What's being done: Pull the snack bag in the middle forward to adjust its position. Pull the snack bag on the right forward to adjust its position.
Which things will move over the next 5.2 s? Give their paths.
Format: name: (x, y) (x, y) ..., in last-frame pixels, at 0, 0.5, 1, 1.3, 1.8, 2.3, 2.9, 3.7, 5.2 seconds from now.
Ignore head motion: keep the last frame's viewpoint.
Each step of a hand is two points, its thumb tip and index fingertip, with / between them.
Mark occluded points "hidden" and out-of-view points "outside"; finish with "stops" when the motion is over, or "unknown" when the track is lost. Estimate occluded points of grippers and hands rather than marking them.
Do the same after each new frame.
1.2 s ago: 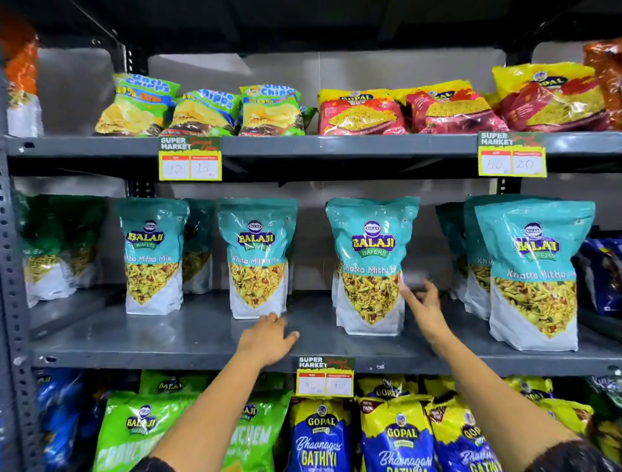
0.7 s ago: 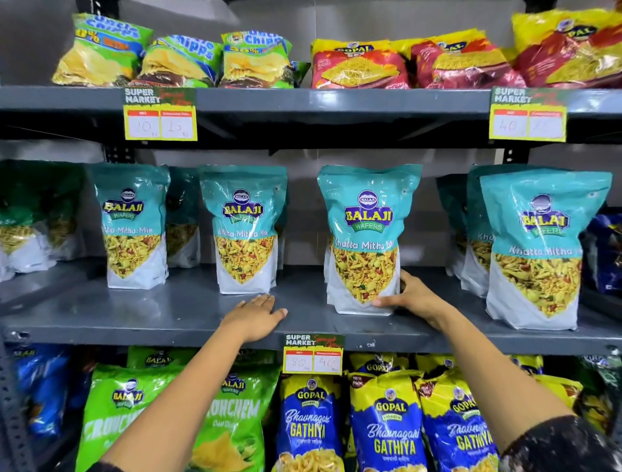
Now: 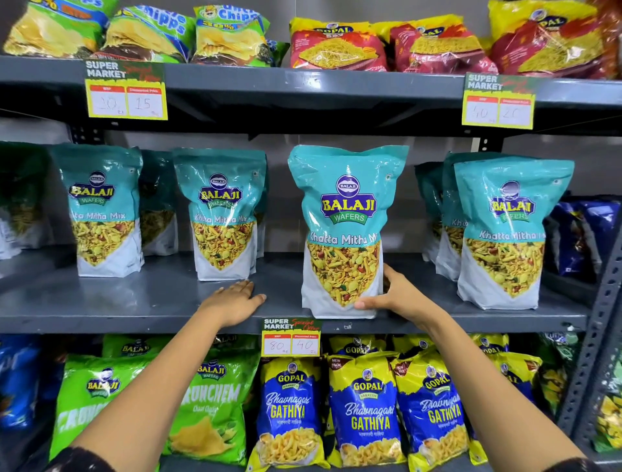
teal Balaji snack bag: (222, 214) (222, 214) (222, 214) (222, 214) (222, 214) (222, 214) (223, 213) (205, 224) (210, 225)
left hand: (264, 295)/(253, 280) (264, 295)/(253, 279) (264, 295)/(252, 280) (265, 295)/(253, 280) (266, 295)/(254, 280) (190, 296)/(186, 281) (162, 293)/(160, 277) (151, 291)/(159, 278) (149, 292)/(159, 279)
right hand: (355, 310)/(359, 269) (358, 307)/(356, 269) (354, 301)/(351, 268) (356, 300)/(351, 270) (357, 304)/(355, 266) (251, 252)/(261, 254) (213, 277)/(246, 253) (192, 303)/(232, 265) (200, 305)/(234, 276)

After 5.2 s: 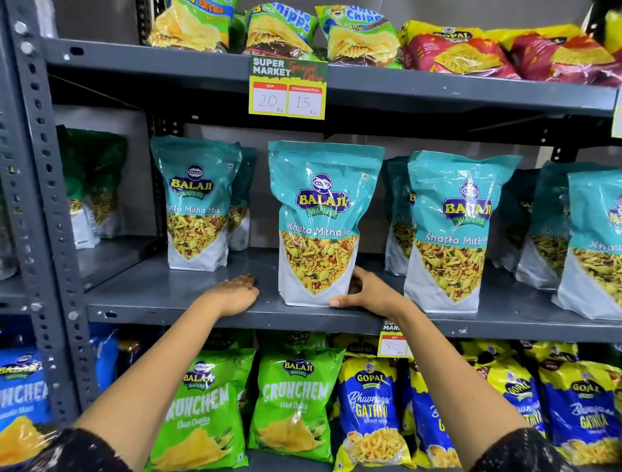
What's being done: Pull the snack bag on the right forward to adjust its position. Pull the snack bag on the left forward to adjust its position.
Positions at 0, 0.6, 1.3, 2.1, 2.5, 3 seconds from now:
teal Balaji snack bag: (196, 203) (196, 203) (195, 205) (185, 215) stops
left hand: (254, 288)/(255, 275) (170, 288)/(170, 276) (136, 299)/(139, 309) (136, 299)/(129, 315) (135, 297)/(130, 311) (137, 298)/(134, 306)
right hand: (327, 304)/(334, 275) (268, 237)/(272, 252) (190, 262)/(214, 236) (187, 296)/(209, 256) (175, 298)/(212, 257) (178, 298)/(216, 256)

